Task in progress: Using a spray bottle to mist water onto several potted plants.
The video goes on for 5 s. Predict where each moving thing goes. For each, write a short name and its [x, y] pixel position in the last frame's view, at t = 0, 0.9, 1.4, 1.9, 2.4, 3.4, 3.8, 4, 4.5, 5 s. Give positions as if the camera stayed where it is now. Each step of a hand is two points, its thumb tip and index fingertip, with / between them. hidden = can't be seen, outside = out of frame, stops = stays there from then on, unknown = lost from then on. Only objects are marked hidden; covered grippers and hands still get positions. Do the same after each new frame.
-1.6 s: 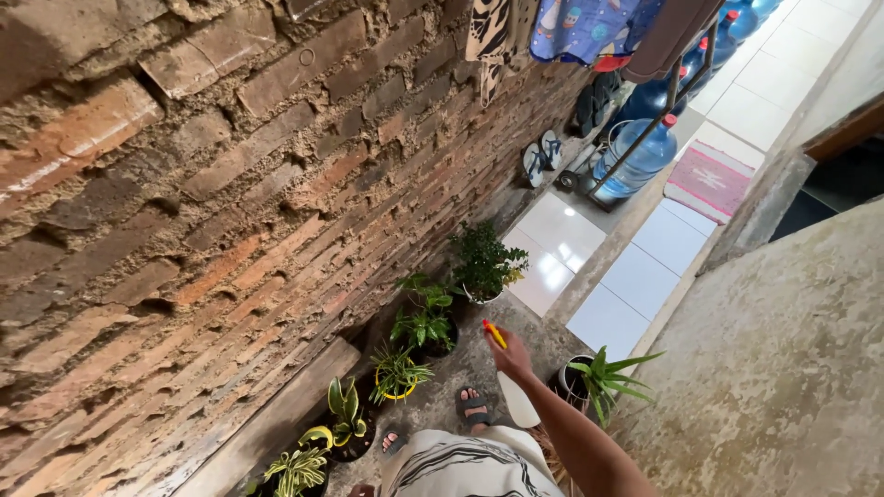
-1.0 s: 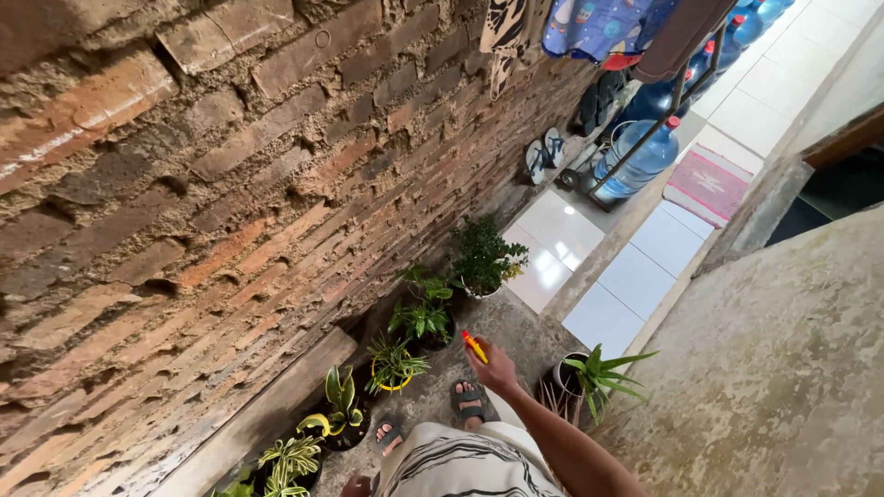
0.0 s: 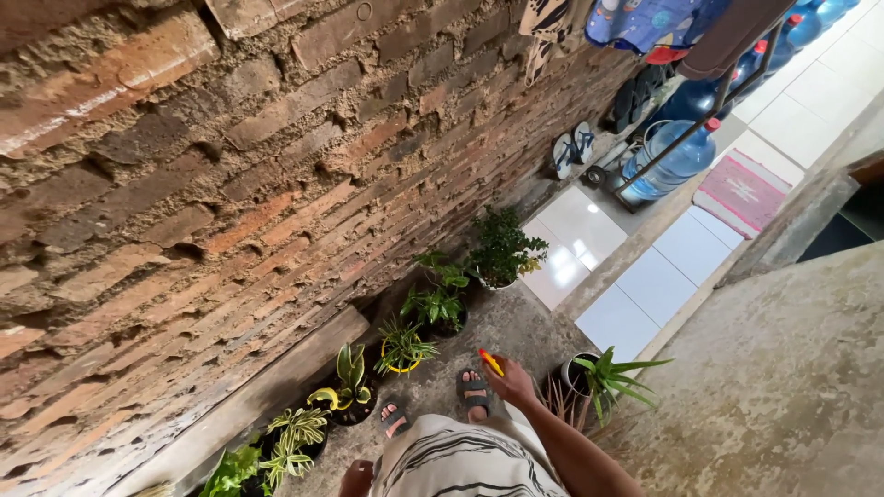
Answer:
white spray bottle with yellow and red nozzle: [511, 406] [510, 394] [497, 393] [499, 428] [467, 489] outside outside outside outside outside
left hand: [371, 459]/[376, 463] [396, 484]/[398, 482] outside outside outside outside outside outside outside outside
right hand: [480, 361]/[484, 362] [470, 351]/[478, 358] [452, 352]/[457, 355] [462, 373]/[469, 384] [443, 424]/[451, 430] [433, 435]/[438, 451] [417, 454]/[428, 467] [413, 462]/[427, 481] [419, 456]/[427, 461] [377, 462]/[394, 473]

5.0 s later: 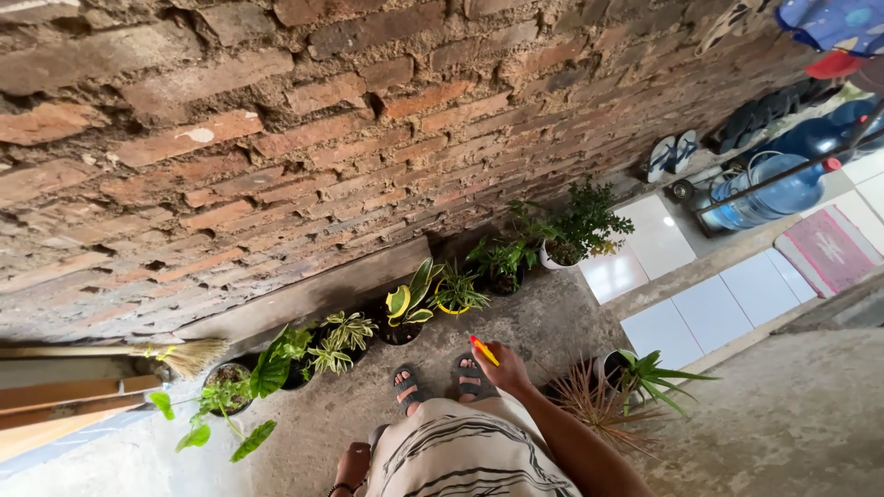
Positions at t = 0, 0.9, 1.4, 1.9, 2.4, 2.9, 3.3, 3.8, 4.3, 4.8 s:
white spray bottle with yellow and red nozzle: [508, 396] [504, 362] [519, 363] [498, 380] [435, 437] [402, 473] [380, 476] [391, 463] [402, 455] [395, 452]
left hand: [368, 446]/[373, 443] [394, 473]/[393, 470] [397, 486]/[400, 485] [367, 493]/[370, 490] outside/[301, 496] outside outside outside outside outside
right hand: [474, 347]/[482, 364] [448, 340]/[451, 344] [465, 349]/[469, 351] [444, 361]/[452, 370] [402, 384]/[405, 390] [377, 416]/[385, 431] [357, 418]/[366, 446] [366, 406]/[373, 418] [382, 398]/[389, 410] [364, 397]/[375, 420]

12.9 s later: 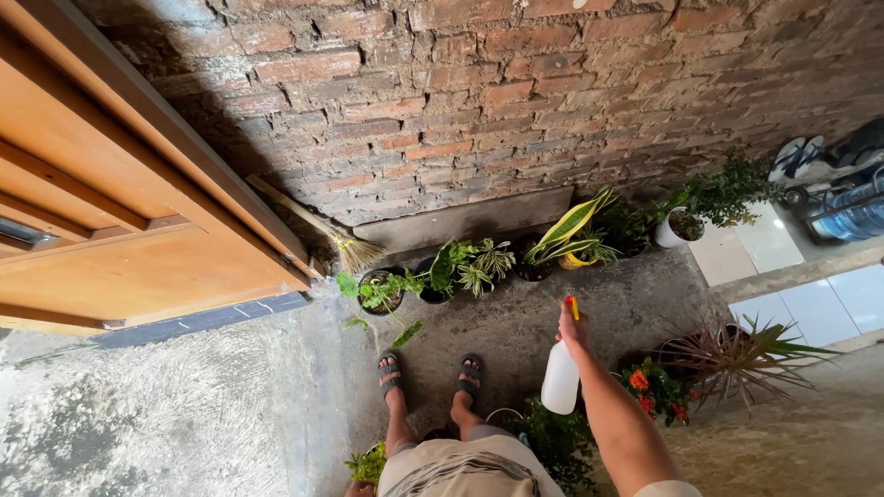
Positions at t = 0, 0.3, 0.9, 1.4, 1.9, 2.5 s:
white spray bottle with yellow and red nozzle: [562, 363] [548, 367] [474, 376] [443, 374] [455, 377] [463, 379]
right hand: [562, 300]/[559, 320] [537, 306]/[534, 319] [435, 324]/[437, 336] [398, 328]/[400, 334] [409, 328]/[416, 333] [423, 329]/[428, 336]

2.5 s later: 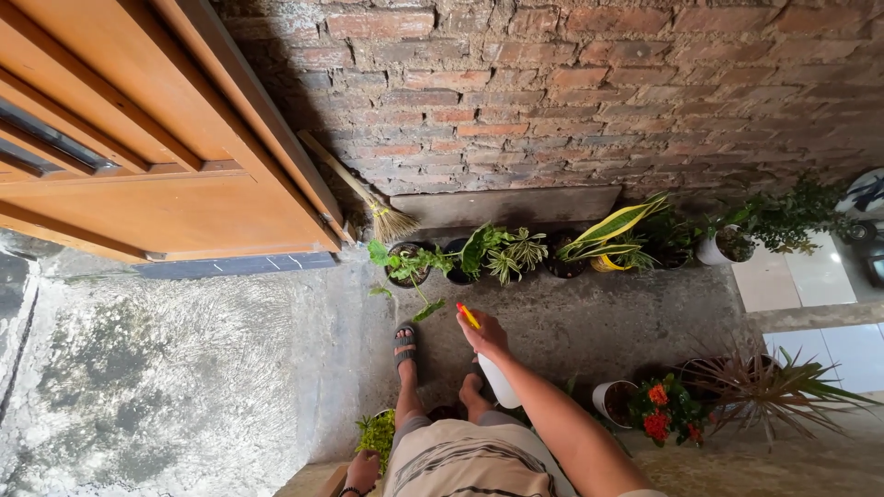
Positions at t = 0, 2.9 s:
white spray bottle with yellow and red nozzle: [490, 367] [553, 353]
right hand: [458, 312]/[460, 319] [573, 309]/[576, 308]

